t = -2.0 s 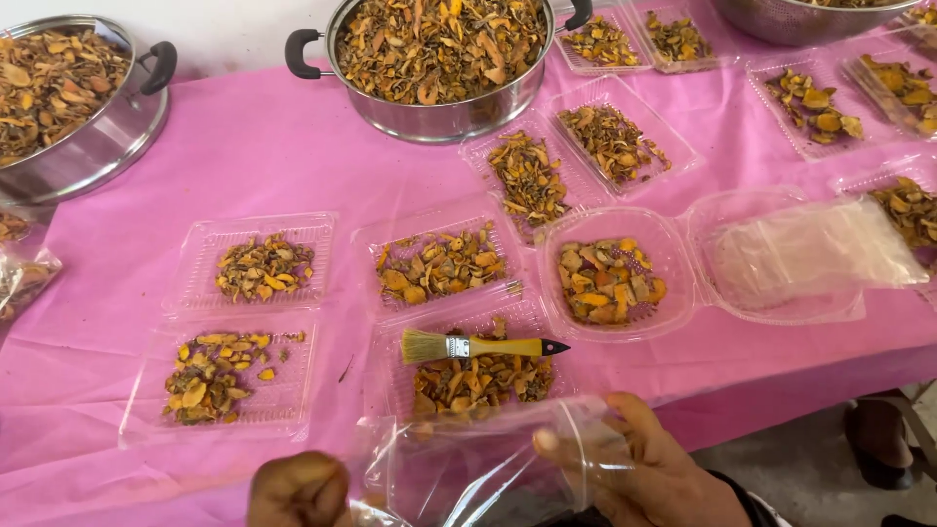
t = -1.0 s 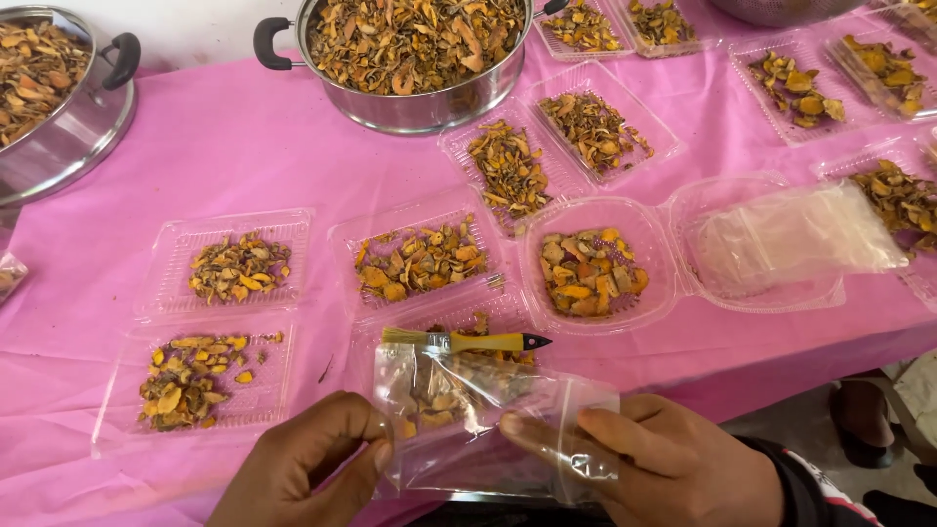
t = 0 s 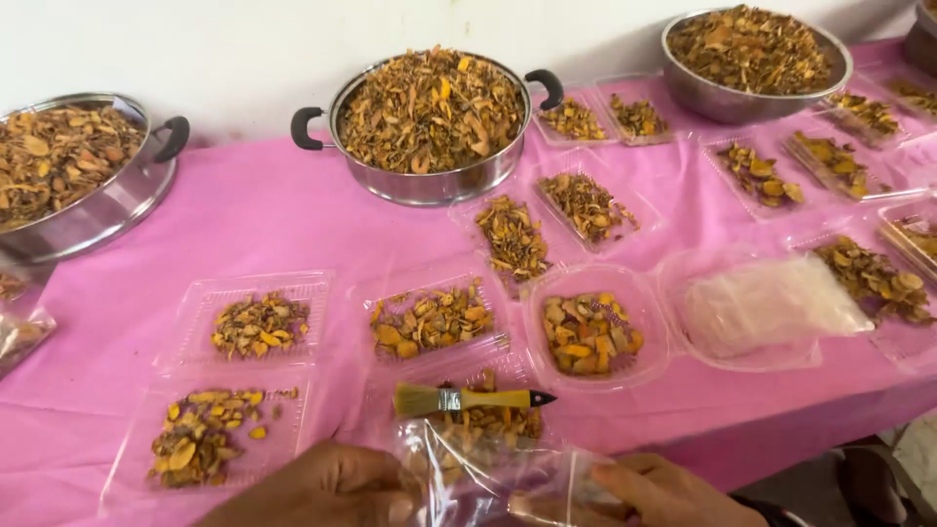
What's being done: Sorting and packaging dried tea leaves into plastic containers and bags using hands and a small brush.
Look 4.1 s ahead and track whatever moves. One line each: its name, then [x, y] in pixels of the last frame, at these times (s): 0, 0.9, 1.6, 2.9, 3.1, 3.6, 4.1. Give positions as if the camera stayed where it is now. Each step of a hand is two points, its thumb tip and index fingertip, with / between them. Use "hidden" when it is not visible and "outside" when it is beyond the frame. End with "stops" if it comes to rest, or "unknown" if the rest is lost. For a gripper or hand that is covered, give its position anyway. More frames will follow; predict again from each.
clear plastic zip bag: [498, 480] [506, 483] [504, 337] [556, 292] [557, 291] [574, 281] [559, 271]
left hand: [417, 498]/[422, 522] [376, 488]/[392, 516] [562, 407]/[551, 293] [575, 330]/[533, 286] [583, 330]/[537, 282] [615, 324]/[567, 280] [584, 315]/[543, 286]
right hand: [601, 489]/[557, 486] outside/[589, 442] [594, 417]/[546, 387] [607, 335]/[597, 313] [627, 309]/[623, 283] [621, 277]/[616, 264] [590, 356]/[584, 326]

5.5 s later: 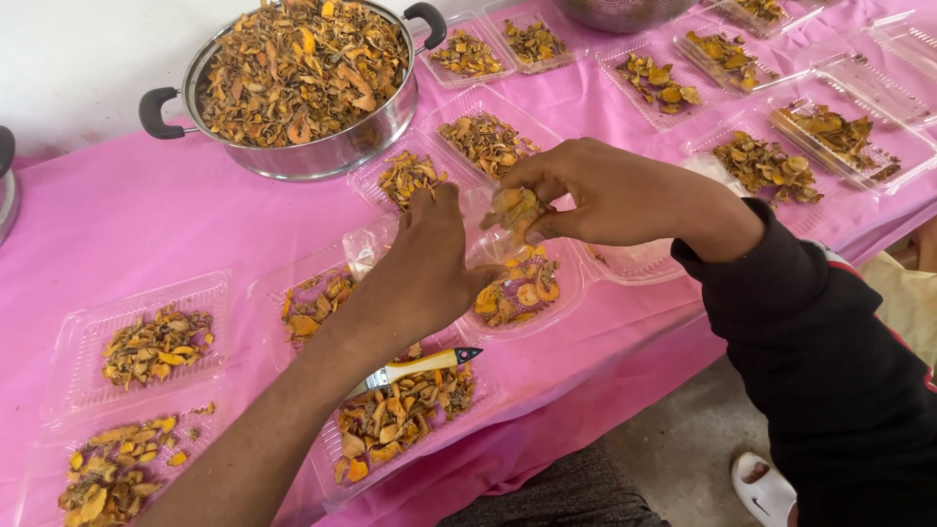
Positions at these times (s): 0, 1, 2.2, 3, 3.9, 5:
clear plastic zip bag: [471, 227] [445, 214] [455, 224] [445, 220] [446, 226] [403, 202]
bunch of dried yellow-brown slices: [517, 285] [517, 285] [531, 195] [452, 222] [451, 230] [405, 199]
left hand: [494, 274]/[455, 199] [488, 251]/[447, 231] [482, 264]/[441, 228] [485, 256]/[437, 221] [479, 265]/[443, 236] [457, 232]/[389, 195]
right hand: [525, 231]/[494, 208] [536, 238]/[511, 237] [547, 210]/[531, 198] [560, 270]/[503, 247] [542, 277]/[549, 275] [545, 269]/[501, 240]

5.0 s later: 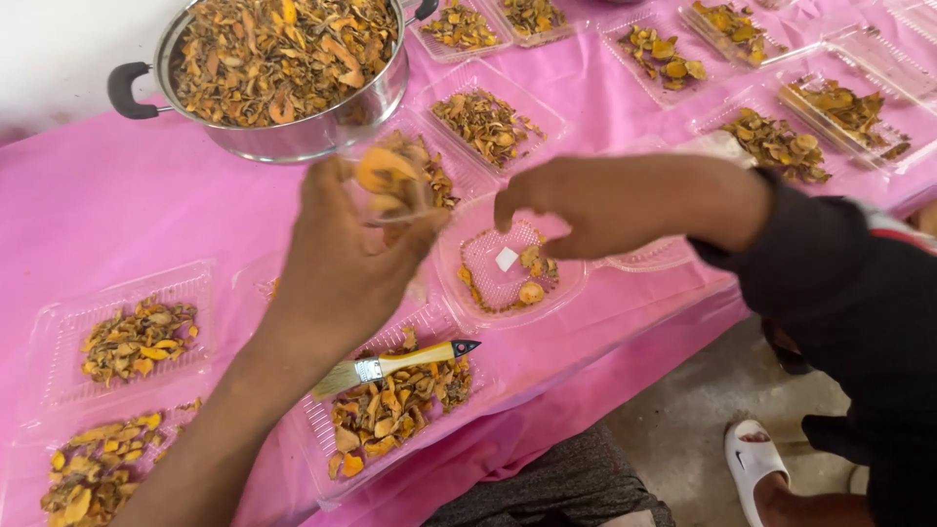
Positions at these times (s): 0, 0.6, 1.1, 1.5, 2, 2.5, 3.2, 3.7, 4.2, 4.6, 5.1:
clear plastic zip bag: [387, 184] [379, 199] [398, 212] [441, 213] [428, 216] [427, 217] [424, 222] [423, 224] [426, 217] [400, 228] [412, 223]
bunch of dried yellow-brown slices: [387, 181] [381, 210] [399, 213] [447, 216] [430, 221] [427, 221] [424, 227] [423, 227] [426, 218] [402, 232] [413, 228]
left hand: [445, 217]/[371, 176] [436, 227]/[363, 185] [451, 244]/[374, 182] [492, 245]/[449, 193] [475, 252]/[416, 201] [466, 253]/[415, 198] [469, 257]/[415, 204] [465, 257]/[419, 208] [464, 254]/[414, 203] [445, 258]/[381, 212] [448, 255]/[408, 208]
right hand: [540, 253]/[493, 223] [525, 275]/[530, 276] [501, 224]/[507, 226] [472, 213]/[455, 196] [546, 264]/[526, 250] [549, 266]/[554, 269] [476, 182]/[454, 165] [544, 275]/[542, 277] [463, 170]/[464, 160] [483, 302]/[457, 279] [475, 306]/[487, 307]

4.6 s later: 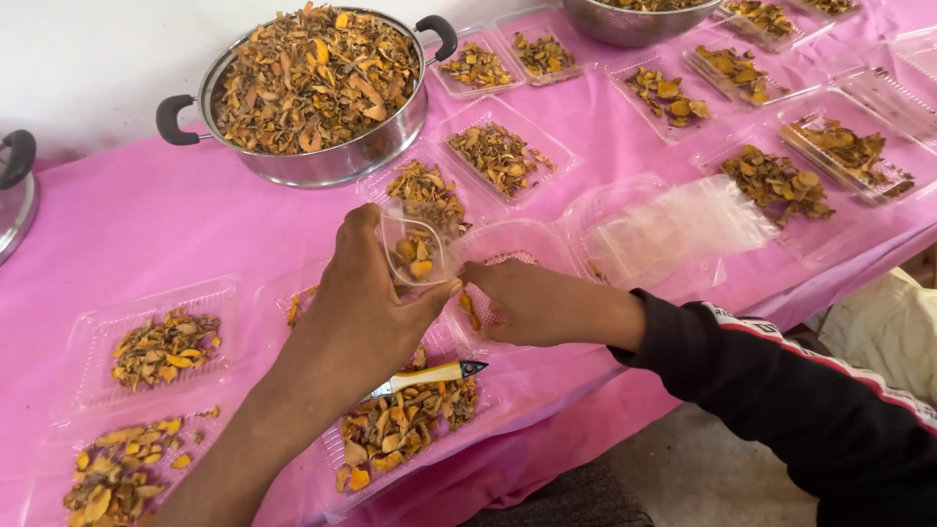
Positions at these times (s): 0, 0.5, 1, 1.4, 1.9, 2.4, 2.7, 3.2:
clear plastic zip bag: [414, 252] [425, 248] [420, 248] [451, 245] [436, 255] [451, 364] [428, 353] [369, 406]
bunch of dried yellow-brown slices: [416, 256] [425, 252] [422, 251] [455, 255] [442, 258] [449, 375] [426, 358] [367, 431]
left hand: [455, 281]/[398, 237] [458, 279]/[423, 234] [462, 275]/[414, 230] [501, 284]/[449, 242] [482, 295]/[413, 241] [435, 310]/[432, 350] [391, 308]/[407, 327] [312, 362]/[325, 380]
right hand: [490, 325]/[466, 302] [482, 328]/[494, 330] [503, 261]/[511, 273] [489, 245]/[476, 238] [474, 286]/[480, 277] [496, 378]/[444, 344] [493, 350]/[446, 323] [425, 335]/[418, 261]

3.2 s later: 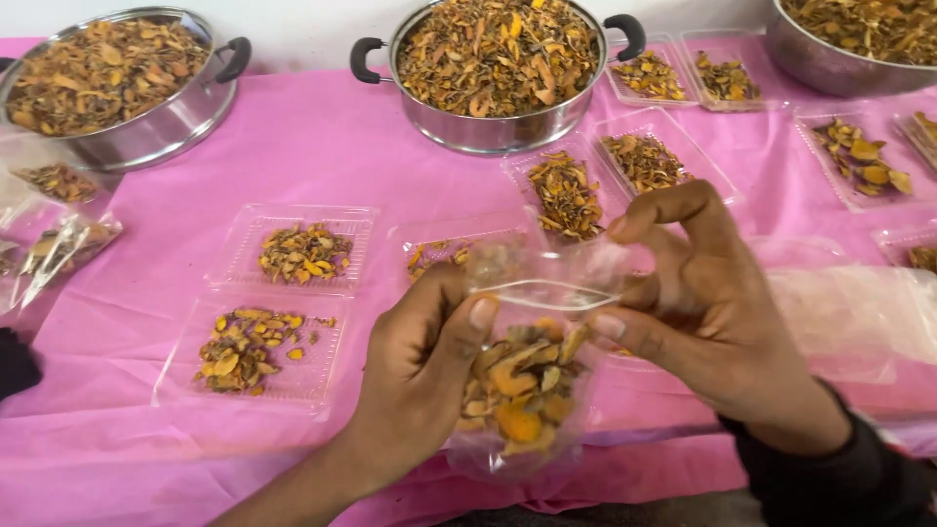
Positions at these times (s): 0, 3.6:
clear plastic zip bag: [527, 366] [540, 465]
bunch of dried yellow-brown slices: [520, 388] [533, 475]
right hand: [599, 319]/[620, 247] [580, 474]/[516, 451]

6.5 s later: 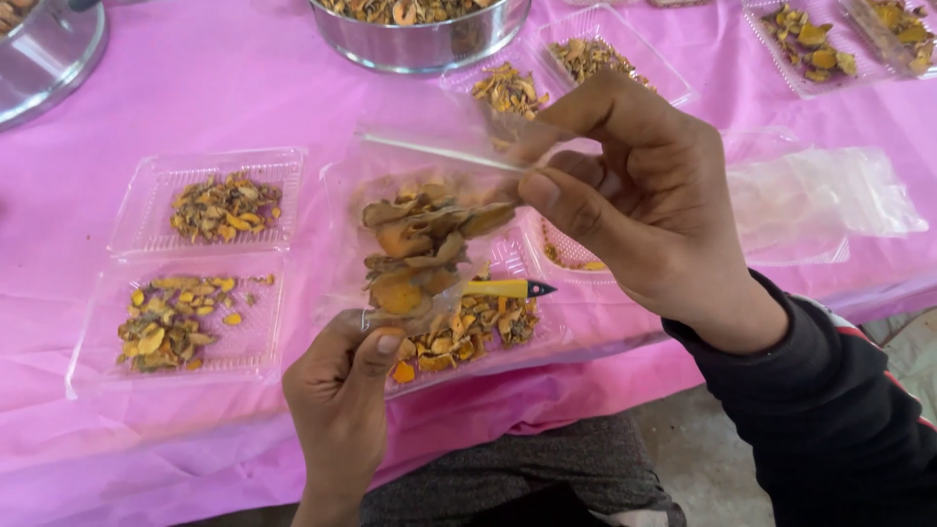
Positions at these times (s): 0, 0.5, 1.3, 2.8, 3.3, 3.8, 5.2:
clear plastic zip bag: [425, 227] [482, 274] [557, 293] hidden [409, 228] [691, 503] [403, 30]
bunch of dried yellow-brown slices: [419, 246] [484, 292] [546, 316] hidden [410, 246] [691, 506] [403, 30]
left hand: [390, 336]/[407, 333] [412, 383]/[423, 358] [454, 388]/[488, 351] [325, 337]/[333, 320] [356, 337]/[373, 329] [572, 511]/[573, 508] [498, 417]/[501, 423]
right hand: [526, 181]/[526, 161] [599, 172]/[543, 233] [507, 389]/[471, 331] unknown

